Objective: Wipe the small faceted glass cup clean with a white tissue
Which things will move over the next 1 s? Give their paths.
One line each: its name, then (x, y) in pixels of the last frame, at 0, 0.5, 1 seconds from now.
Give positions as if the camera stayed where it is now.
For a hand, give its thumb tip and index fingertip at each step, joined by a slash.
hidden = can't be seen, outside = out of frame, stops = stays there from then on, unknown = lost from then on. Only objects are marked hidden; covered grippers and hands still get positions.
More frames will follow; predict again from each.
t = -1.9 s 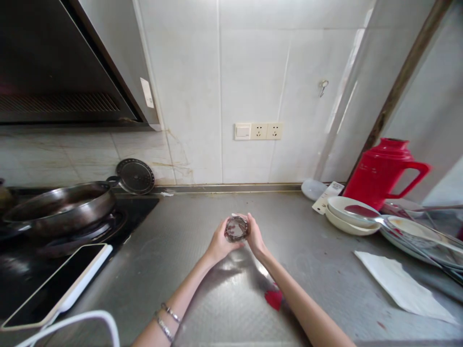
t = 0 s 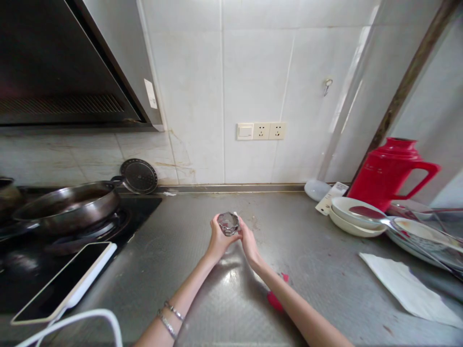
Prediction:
left hand: (239, 235)/(220, 216) (242, 239)/(230, 217) (238, 233)/(222, 215)

